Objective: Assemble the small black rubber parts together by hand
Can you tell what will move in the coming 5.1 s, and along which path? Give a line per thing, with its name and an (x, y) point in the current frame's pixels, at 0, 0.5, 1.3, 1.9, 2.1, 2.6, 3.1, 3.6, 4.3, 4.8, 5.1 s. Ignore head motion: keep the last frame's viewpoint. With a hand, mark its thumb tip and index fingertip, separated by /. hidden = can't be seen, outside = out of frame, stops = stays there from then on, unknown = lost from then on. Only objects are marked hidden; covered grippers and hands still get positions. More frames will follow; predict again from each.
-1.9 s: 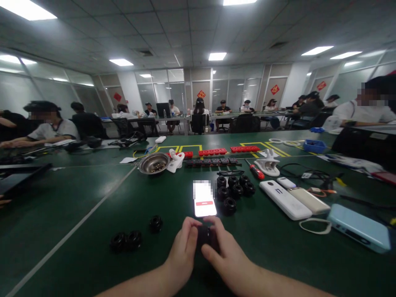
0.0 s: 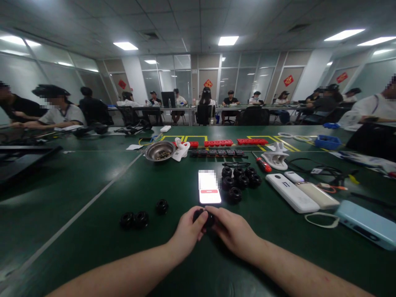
black rubber wheel assembly: (205, 219) (207, 221) (207, 219) (209, 224) (208, 223) (207, 221) (206, 221) (207, 222) (209, 226) (209, 224) (209, 222)
left hand: (208, 210)/(208, 216) (212, 217)/(211, 217) (207, 212)/(209, 214) (208, 211)/(210, 212) (209, 213)/(208, 213) (209, 215)/(207, 210) (208, 227)/(207, 209) (207, 213)/(206, 211) (208, 214)/(208, 212) (206, 215)/(206, 209) (211, 221)/(208, 211)
right hand: (216, 230)/(205, 210) (214, 224)/(213, 222) (214, 231)/(211, 215) (211, 232)/(216, 228) (211, 234)/(212, 218) (213, 225)/(213, 223) (211, 221)/(220, 233) (210, 226)/(220, 231) (208, 235)/(215, 224) (211, 233)/(214, 224) (212, 224)/(217, 221)

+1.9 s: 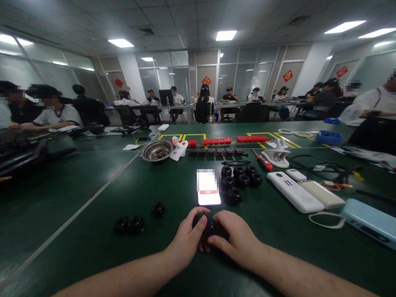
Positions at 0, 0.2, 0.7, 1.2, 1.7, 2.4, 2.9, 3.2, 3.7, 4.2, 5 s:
left hand: (206, 214)/(208, 213) (207, 216)/(207, 215) (208, 218)/(206, 212) (207, 230)/(206, 211) (205, 216)/(205, 213) (206, 217)/(207, 214) (204, 218)/(204, 210) (209, 224)/(207, 213) (208, 217)/(206, 215) stops
right hand: (210, 236)/(215, 231) (210, 238)/(211, 220) (212, 228)/(213, 226) (210, 224)/(219, 236) (209, 229)/(219, 234) (207, 239)/(214, 227) (210, 237)/(213, 227) (211, 227)/(216, 224) (212, 238)/(208, 224) (211, 231)/(212, 228) (210, 235)/(209, 221)

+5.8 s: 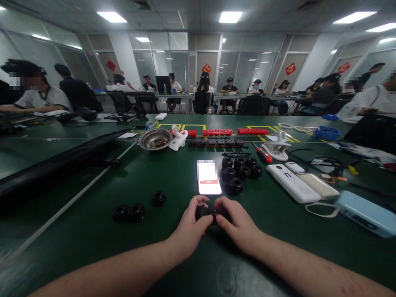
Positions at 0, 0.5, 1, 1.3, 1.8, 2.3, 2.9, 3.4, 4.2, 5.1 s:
left hand: (209, 216)/(208, 204) (210, 206)/(209, 205) (208, 208)/(206, 199) (210, 208)/(209, 203) (207, 205)/(207, 202) (209, 214)/(207, 200) (207, 219)/(205, 199) (209, 220)/(208, 201) (208, 211)/(205, 199) (210, 220)/(208, 201)
right hand: (214, 216)/(215, 212) (209, 231)/(214, 214) (211, 217)/(214, 221) (214, 226)/(211, 211) (211, 221)/(215, 217) (212, 217)/(217, 220) (212, 220)/(216, 216) (214, 215)/(219, 222) (211, 223)/(218, 220) (212, 214)/(219, 224)

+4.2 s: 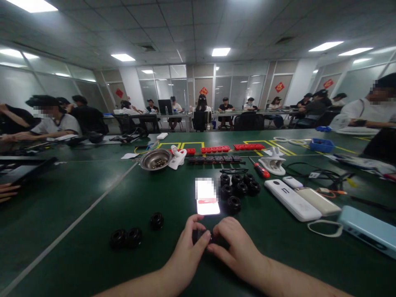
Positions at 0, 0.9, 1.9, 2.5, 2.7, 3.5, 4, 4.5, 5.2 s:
left hand: (205, 234)/(203, 220) (207, 244)/(205, 222) (209, 236)/(206, 223) (205, 231)/(205, 223) (204, 226)/(204, 223) (207, 234)/(203, 221) (204, 224)/(204, 223) (206, 229)/(204, 221) (208, 228)/(208, 227)
right hand: (208, 247)/(216, 244) (210, 237)/(218, 247) (212, 233)/(214, 236) (211, 239)/(213, 241) (210, 248)/(207, 230) (209, 242)/(210, 233) (212, 246)/(207, 229) (211, 241)/(216, 244) (211, 236)/(216, 245)

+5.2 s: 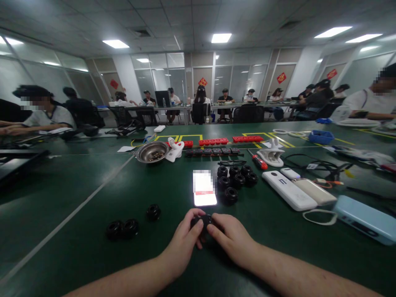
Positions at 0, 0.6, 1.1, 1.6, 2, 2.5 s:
left hand: (204, 219)/(205, 217) (200, 224)/(200, 213) (200, 216)/(199, 213) (199, 215)/(200, 212) (201, 228)/(200, 213) (199, 221)/(199, 213)
right hand: (207, 226)/(212, 235) (205, 225)/(209, 234) (206, 237)/(203, 220) (208, 236)/(205, 222) (205, 228)/(212, 238) (205, 234)/(208, 226)

